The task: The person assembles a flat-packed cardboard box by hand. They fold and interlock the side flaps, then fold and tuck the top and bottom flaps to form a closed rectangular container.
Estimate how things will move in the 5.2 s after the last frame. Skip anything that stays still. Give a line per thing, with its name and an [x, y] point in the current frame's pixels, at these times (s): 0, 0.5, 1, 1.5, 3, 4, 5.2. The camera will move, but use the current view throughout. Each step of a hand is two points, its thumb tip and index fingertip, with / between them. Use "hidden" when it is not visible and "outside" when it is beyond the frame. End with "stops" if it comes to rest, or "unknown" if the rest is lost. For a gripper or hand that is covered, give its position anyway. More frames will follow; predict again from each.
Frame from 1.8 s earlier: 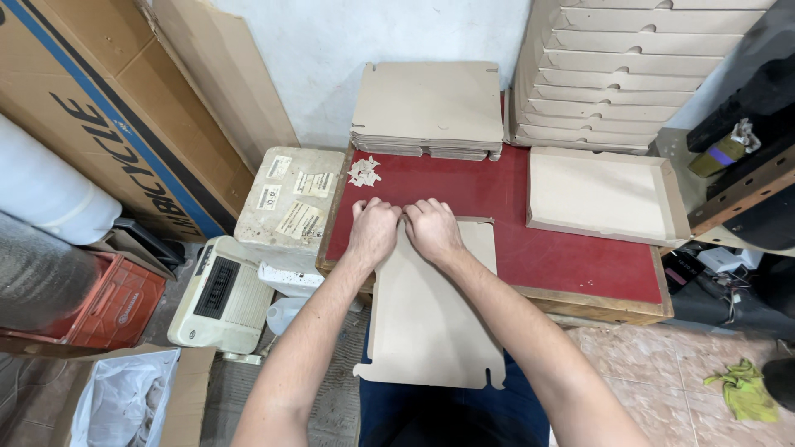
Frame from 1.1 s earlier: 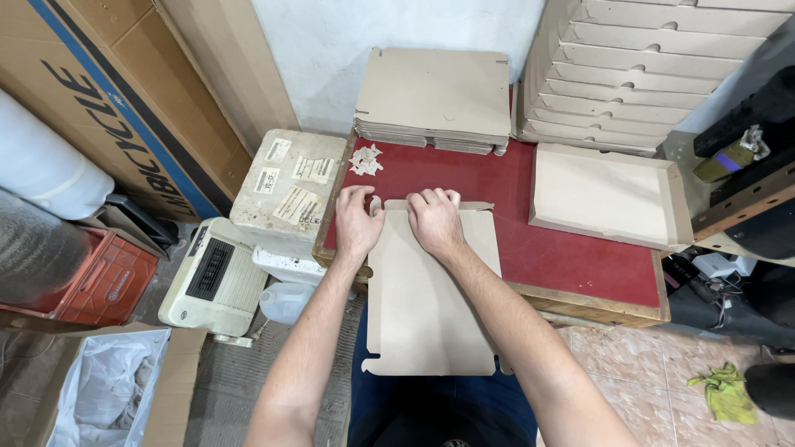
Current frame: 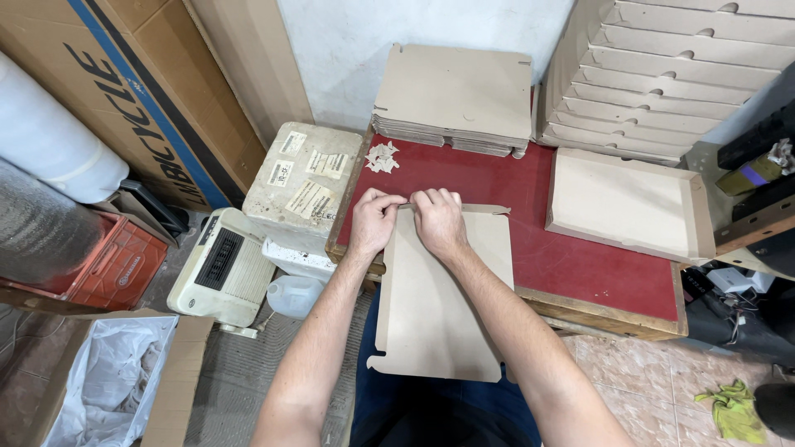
cardboard box lid (die-cut sheet with flaps): [442, 292] [442, 292] [445, 290] [460, 271] stops
left hand: [394, 204]/[403, 200] [400, 203]/[406, 189] [397, 203]/[405, 194] [389, 204]/[400, 193] [406, 214]/[407, 195] [400, 206]/[409, 197] [372, 163]/[378, 155]
right hand: [418, 206]/[412, 203] [420, 208]/[412, 200] [422, 211]/[415, 198] [483, 203]/[508, 180] [414, 218]/[413, 203] [407, 217]/[411, 202] [416, 205]/[417, 205]

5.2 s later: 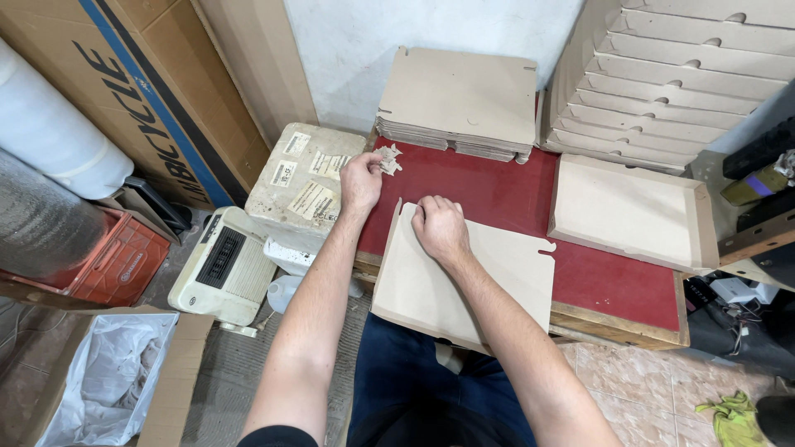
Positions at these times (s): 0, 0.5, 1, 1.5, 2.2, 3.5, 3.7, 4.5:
left hand: [376, 166]/[382, 158] [395, 217]/[398, 203] [381, 212]/[386, 206] [379, 214]/[382, 210] [382, 213]/[385, 209] [392, 211]/[396, 211] [394, 211]/[398, 212] [398, 214]/[402, 211]
right hand: [419, 209]/[420, 209] [418, 215]/[417, 209] [411, 219]/[408, 211] [401, 218]/[410, 216] [407, 219]/[402, 217] [414, 219]/[402, 210] stops

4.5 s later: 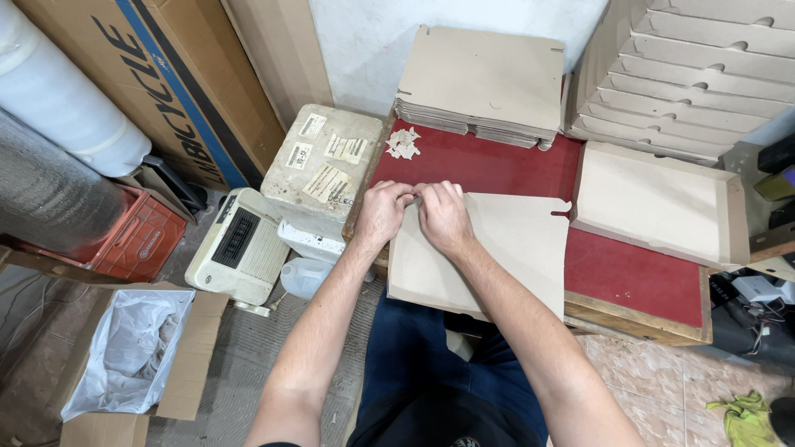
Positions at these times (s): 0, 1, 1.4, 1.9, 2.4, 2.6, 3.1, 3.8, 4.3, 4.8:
left hand: [412, 195]/[416, 192] [404, 197]/[415, 194] [409, 197]/[414, 188] [410, 195]/[413, 190] [418, 208]/[417, 200] [427, 214]/[430, 197] [431, 212]/[434, 212] [432, 212]/[436, 212] [433, 210]/[438, 207] [474, 212]/[470, 213]
right hand: [427, 201]/[415, 191] [425, 197]/[414, 194] [426, 197]/[417, 191] [469, 191]/[466, 175] [474, 204]/[481, 201] [475, 205]/[480, 198] [481, 212]/[483, 213] [510, 219]/[507, 211] [496, 216]/[495, 211] [493, 214]/[494, 208]

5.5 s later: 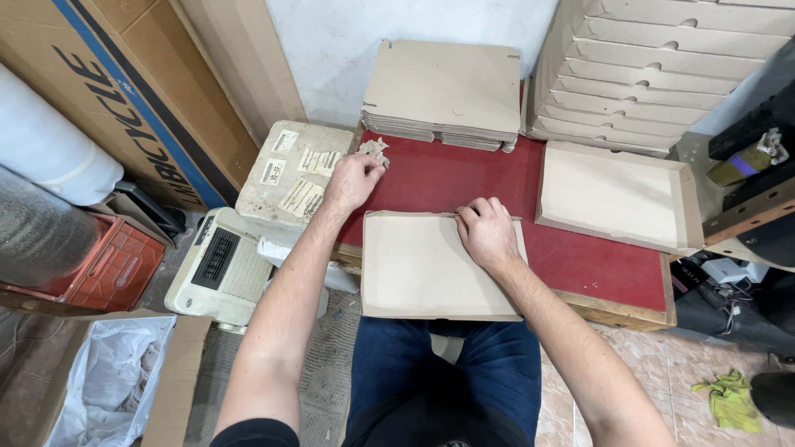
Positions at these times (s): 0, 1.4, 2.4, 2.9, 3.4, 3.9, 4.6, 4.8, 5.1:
cardboard box lid (die-cut sheet with flaps): [442, 266] [459, 264] [458, 261] [460, 267] [460, 266] [455, 270] [451, 263] stops
left hand: [383, 170]/[383, 168] [396, 202]/[395, 187] [421, 197]/[429, 186] [425, 212]/[430, 207] [420, 216]/[431, 210] [390, 191]/[390, 179] [389, 194]/[395, 189] [390, 194]/[397, 190] [392, 197]/[403, 191]
right hand: [459, 218]/[460, 212] [426, 223]/[420, 198] [444, 222]/[453, 185] [452, 219]/[458, 209] [456, 213]/[490, 201] [423, 203]/[422, 198] [411, 196]/[408, 194] stops

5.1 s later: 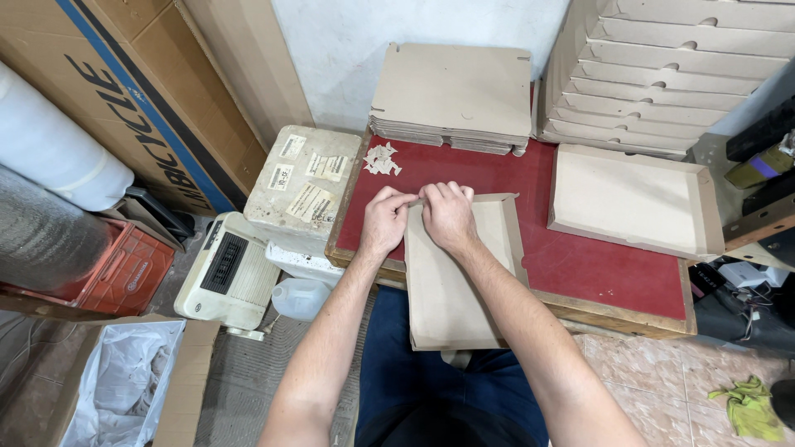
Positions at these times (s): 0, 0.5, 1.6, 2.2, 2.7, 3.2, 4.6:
cardboard box lid (die-cut sheet with flaps): [465, 271] [464, 270] [465, 270] [461, 269] [473, 267] [470, 247] [467, 240]
left hand: [405, 203]/[416, 197] [409, 198]/[416, 185] [404, 202]/[413, 195] [403, 201]/[410, 195] [397, 188]/[401, 189] [390, 201]/[391, 185] [382, 200]/[384, 193]
right hand: [427, 203]/[422, 198] [427, 204]/[423, 198] [419, 203]/[422, 202] [435, 204]/[435, 189] [489, 201]/[483, 189] [413, 197]/[405, 197] [401, 196]/[403, 200]

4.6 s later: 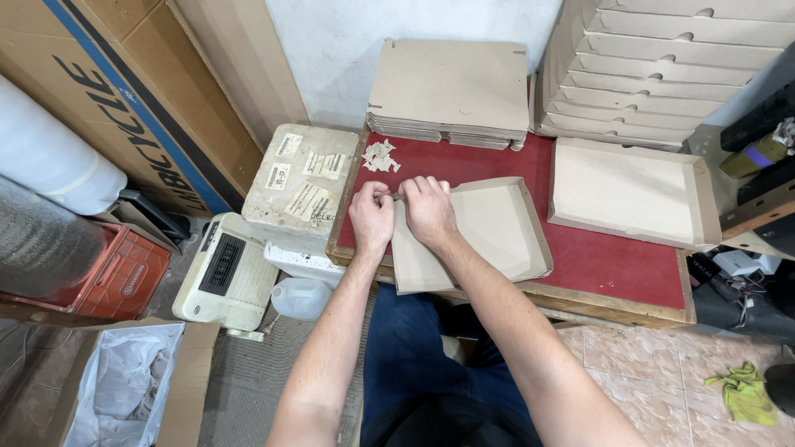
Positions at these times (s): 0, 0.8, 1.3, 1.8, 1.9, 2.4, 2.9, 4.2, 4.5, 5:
cardboard box lid (die-cut sheet with flaps): [470, 236] [471, 236] [471, 236] [469, 233] [468, 234] [471, 236] [470, 246] [468, 159] [476, 127] [508, 120]
folded cardboard box tray: [632, 191] [632, 191] [632, 191] [632, 191] [632, 191] [632, 191] [632, 191] [635, 196] [582, 215] [538, 230]
left hand: [383, 197]/[385, 191] [387, 192]/[394, 182] [388, 193]/[394, 183] [391, 197]/[401, 186] [391, 196]/[402, 185] [416, 203]/[424, 188] [423, 206]/[426, 208] [392, 170]/[396, 162] [400, 156]/[398, 143] [429, 154]/[423, 130]
right hand: [403, 194]/[404, 197] [411, 199]/[404, 191] [410, 201]/[404, 192] [448, 183]/[449, 168] [476, 176]/[481, 160] [501, 203]/[493, 177] [496, 197]/[492, 194] [566, 233]/[558, 221] [519, 253]/[502, 251] [651, 167]/[661, 151]

